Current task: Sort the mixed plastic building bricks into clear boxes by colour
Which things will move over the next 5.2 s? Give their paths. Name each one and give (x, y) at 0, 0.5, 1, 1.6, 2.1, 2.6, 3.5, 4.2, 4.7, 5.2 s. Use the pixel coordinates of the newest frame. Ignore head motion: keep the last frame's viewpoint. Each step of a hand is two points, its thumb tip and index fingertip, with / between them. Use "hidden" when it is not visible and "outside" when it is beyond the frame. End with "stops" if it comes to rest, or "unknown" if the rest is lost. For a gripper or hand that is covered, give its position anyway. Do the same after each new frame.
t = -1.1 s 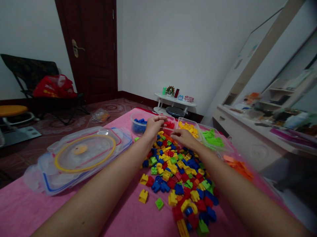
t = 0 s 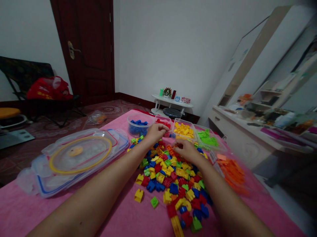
long orange brick: (170, 151) (170, 151) (170, 151) (179, 148) (211, 136) (231, 164) (231, 164) (231, 164) hidden hidden
left hand: (165, 132)/(170, 131) (166, 153)/(176, 156) (172, 142)/(176, 143) (178, 144)/(177, 147) (186, 139)/(184, 139) (178, 143)/(179, 142) (170, 175)/(174, 159) (172, 169)/(175, 159) (168, 169)/(171, 163) (172, 173)/(172, 166)
right hand: (175, 149)/(172, 150) (181, 149)/(180, 148) (181, 149)/(180, 146) (181, 148)/(178, 145) (209, 140)/(208, 138) (221, 152)/(223, 153) (187, 171)/(184, 163) (185, 166)/(184, 163) (191, 163)/(189, 163) (192, 179)/(188, 178)

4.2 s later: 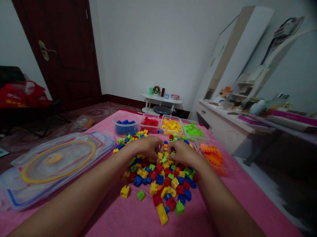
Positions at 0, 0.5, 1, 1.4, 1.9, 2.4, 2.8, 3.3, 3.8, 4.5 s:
handful of yellow bricks: hidden hidden hidden (155, 146) (160, 142) (167, 123) (176, 126) hidden hidden hidden
left hand: (158, 162)/(161, 153) (153, 162)/(156, 157) (156, 165)/(157, 159) (166, 137)/(163, 138) (167, 134)/(168, 138) (173, 118)/(171, 118) (175, 132)/(174, 130) (166, 133)/(167, 133) (152, 142)/(156, 142) (163, 138)/(168, 133)
right hand: (171, 157)/(170, 155) (175, 154)/(173, 154) (176, 168)/(172, 168) (175, 152)/(174, 152) (167, 141)/(166, 141) (188, 125)/(188, 127) (189, 126)/(189, 127) (183, 128)/(183, 129) (180, 130)/(179, 132) (180, 132)/(179, 133)

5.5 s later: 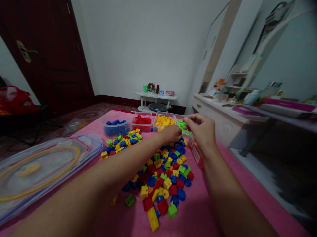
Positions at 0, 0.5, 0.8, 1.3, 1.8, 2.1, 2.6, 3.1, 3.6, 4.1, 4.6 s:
pile of mixed bricks: (157, 168) (157, 168) (157, 168) (157, 168) (154, 165) (154, 166) (153, 167) (154, 166) (154, 166) stops
right hand: (185, 118)/(185, 120) (186, 118)/(185, 119) (184, 119)/(183, 120) (177, 122)/(177, 123) (171, 124)/(171, 125) (168, 125)/(168, 127) (166, 127)/(166, 128) (163, 128)/(162, 130) (163, 129)/(164, 131) (98, 225)/(99, 202) (146, 148)/(145, 141)

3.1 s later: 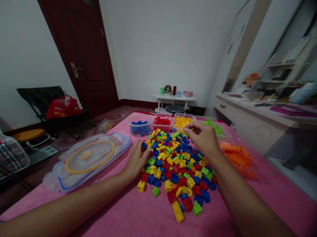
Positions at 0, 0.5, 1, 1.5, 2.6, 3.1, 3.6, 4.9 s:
pile of mixed bricks: (176, 165) (175, 164) (175, 160) (173, 162) (171, 155) stops
left hand: (149, 148)/(146, 140) (156, 129)/(157, 129) (153, 128)/(158, 132) (154, 129)/(158, 133) (160, 135)/(163, 133) (156, 131)/(157, 132) (151, 155)/(157, 147) (153, 148)/(157, 148)
right hand: (185, 128)/(185, 130) (185, 130)/(186, 132) (134, 204)/(133, 186) (169, 146)/(167, 140) (169, 140)/(169, 133) (182, 135)/(179, 134) (177, 150)/(174, 145) (174, 146)/(173, 140)

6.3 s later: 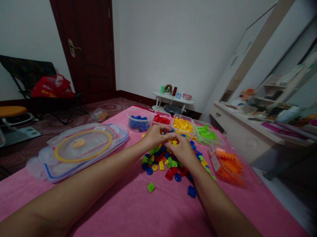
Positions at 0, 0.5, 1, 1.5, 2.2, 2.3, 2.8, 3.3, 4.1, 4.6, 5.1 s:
handful of blue bricks: hidden hidden hidden hidden hidden (165, 137) (160, 140) (161, 142) (152, 115) hidden hidden
left hand: (175, 133)/(172, 133) (155, 127)/(155, 133) (154, 128)/(155, 133) (158, 130)/(155, 137) (163, 139)/(163, 139) (168, 132)/(169, 135) (164, 147)/(166, 146) (164, 148)/(166, 145) (157, 112)/(156, 112) (155, 119)/(155, 118) (164, 134)/(166, 134)
right hand: (165, 142)/(165, 138) (182, 121)/(185, 122) (165, 134)/(164, 129) (169, 141)/(167, 135) (174, 137)/(174, 130) (173, 136)/(171, 129) (177, 152)/(176, 150) (176, 156)/(175, 152) (180, 128)/(178, 126) (191, 127)/(188, 125) (189, 148)/(187, 143)

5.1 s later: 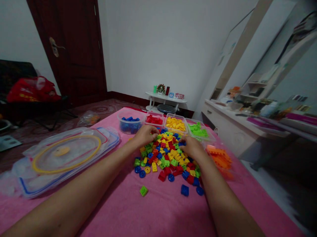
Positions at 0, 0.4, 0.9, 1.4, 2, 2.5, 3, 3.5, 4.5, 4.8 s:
handful of blue bricks: hidden hidden hidden (160, 138) (161, 138) (162, 139) (163, 141) (130, 109) hidden hidden
left hand: (156, 135)/(159, 134) (143, 137)/(150, 134) (143, 139)/(147, 138) (162, 129)/(166, 133) (166, 153)/(167, 149) (166, 143)/(163, 145) (164, 127)/(169, 136) (138, 109)/(137, 107) (133, 123)/(137, 121) (137, 128)/(136, 127)
right hand: (181, 147)/(180, 142) (183, 148)/(181, 143) (180, 151)/(176, 146) (172, 136)/(172, 130) (181, 151)/(175, 146) (178, 146)/(178, 142) (167, 135)/(167, 130) (173, 128)/(171, 127) (167, 132)/(164, 131) (167, 132)/(164, 131)

